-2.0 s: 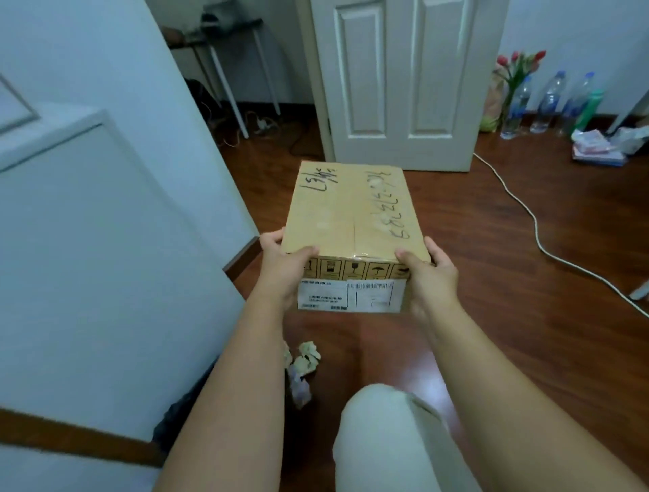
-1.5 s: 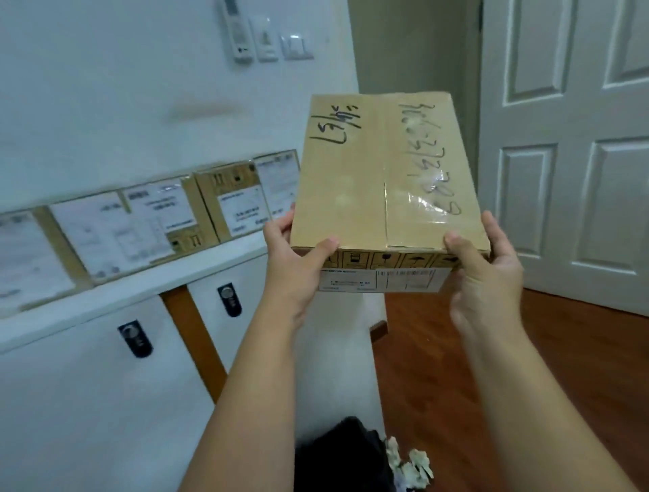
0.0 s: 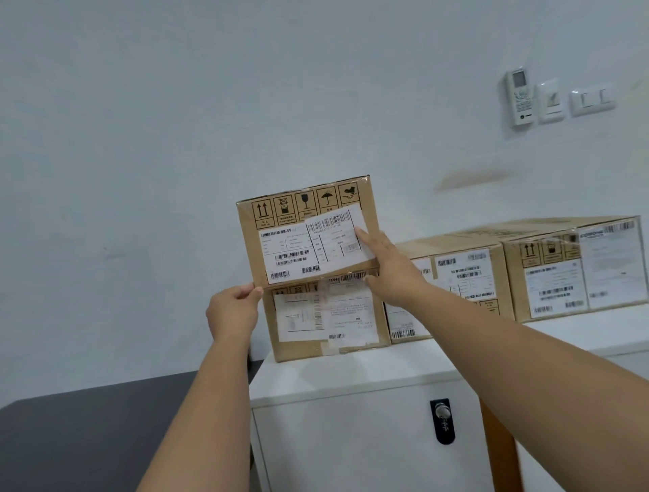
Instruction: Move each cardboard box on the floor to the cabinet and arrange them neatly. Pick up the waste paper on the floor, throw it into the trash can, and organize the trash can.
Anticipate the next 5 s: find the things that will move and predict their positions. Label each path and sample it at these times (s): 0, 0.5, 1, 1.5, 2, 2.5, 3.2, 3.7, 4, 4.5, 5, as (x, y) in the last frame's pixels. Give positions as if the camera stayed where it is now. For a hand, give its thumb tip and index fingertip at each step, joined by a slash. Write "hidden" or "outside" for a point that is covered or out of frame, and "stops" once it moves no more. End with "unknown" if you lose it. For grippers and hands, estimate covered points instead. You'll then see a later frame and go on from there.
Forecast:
cardboard box with handwriting on top: (308, 231) (307, 234) (306, 235) (307, 235) (310, 246) hidden hidden hidden hidden hidden hidden
left hand: (259, 287)/(253, 284) (256, 280)/(254, 278) (263, 284)/(262, 281) (257, 281)/(260, 283) (423, 392)/(385, 352) outside outside outside unknown
right hand: (368, 279)/(357, 225) (364, 275)/(352, 235) (360, 281)/(355, 242) (363, 280)/(354, 242) (471, 400)/(458, 362) outside outside outside outside outside outside

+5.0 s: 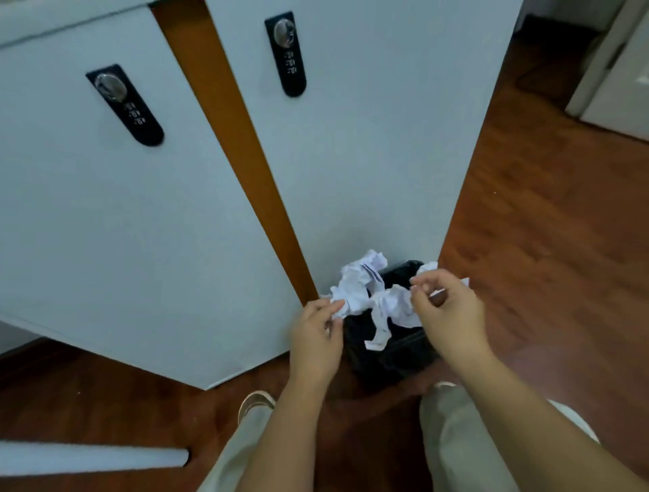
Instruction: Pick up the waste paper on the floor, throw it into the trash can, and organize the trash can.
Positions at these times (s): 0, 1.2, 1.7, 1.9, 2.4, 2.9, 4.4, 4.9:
crumpled white paper with dark stripes: (357, 284) (384, 323) (384, 323) (384, 323) (384, 323) hidden hidden hidden
crumpled white paper with red marks: (319, 337) (319, 337) (317, 348) (312, 350) (296, 356) (393, 267) (354, 326) (354, 326)
crumpled pale yellow paper: (309, 359) (309, 359) (309, 359) (303, 364) (289, 377) (350, 286) (314, 332) (314, 332)
left hand: (336, 316)/(343, 302) (299, 382)/(298, 365) unknown
right hand: (415, 290)/(408, 285) (333, 351)/(334, 344) (316, 334)/(336, 329) unknown

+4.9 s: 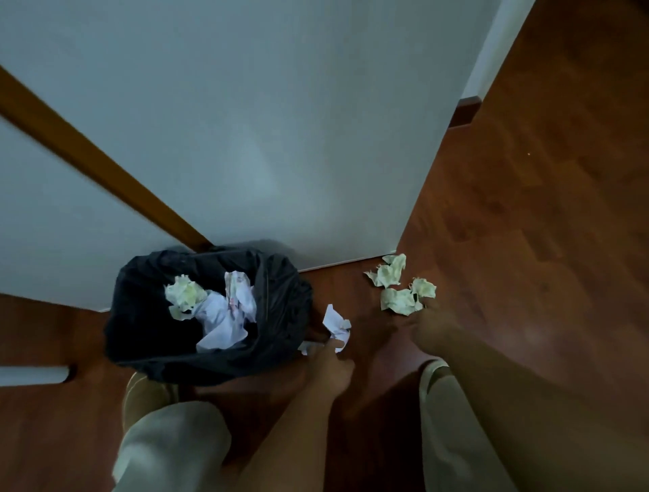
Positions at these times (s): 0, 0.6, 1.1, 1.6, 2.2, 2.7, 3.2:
black-lined trash can: (207, 317) (207, 317) (207, 317) (207, 317) (189, 340) (119, 379) (181, 322)
small crumpled white paper: (334, 330) (336, 330) (333, 275) outside stops
crumpled pale yellow paper: (401, 301) (394, 298) (379, 288) (159, 315) stops
left hand: (353, 370)/(346, 349) (333, 372)/(329, 349) (344, 356)/(338, 304) (162, 359)/(153, 319) (136, 389)/(148, 379) (35, 452)/(49, 437) (136, 375)/(130, 355)
right hand: (410, 324)/(402, 318) (393, 326)/(396, 307) (386, 282)/(382, 268) (230, 313)/(241, 284) (210, 360)/(221, 331) (124, 423)/(130, 386) (258, 348)/(261, 304)

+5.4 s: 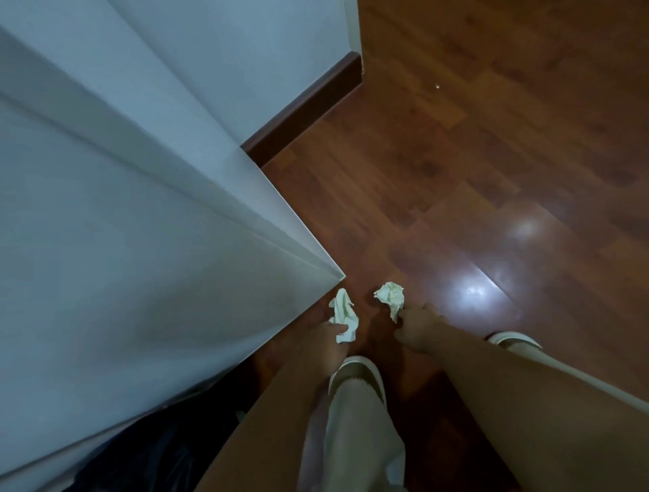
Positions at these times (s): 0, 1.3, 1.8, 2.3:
black-lined trash can: (162, 451) (162, 451) (182, 456) (148, 491)
crumpled pale yellow paper: (344, 314) outside outside outside
crumpled pale yellow paper: (390, 298) outside outside outside
left hand: (341, 341)/(343, 330) outside outside outside
right hand: (397, 334)/(398, 325) outside outside outside

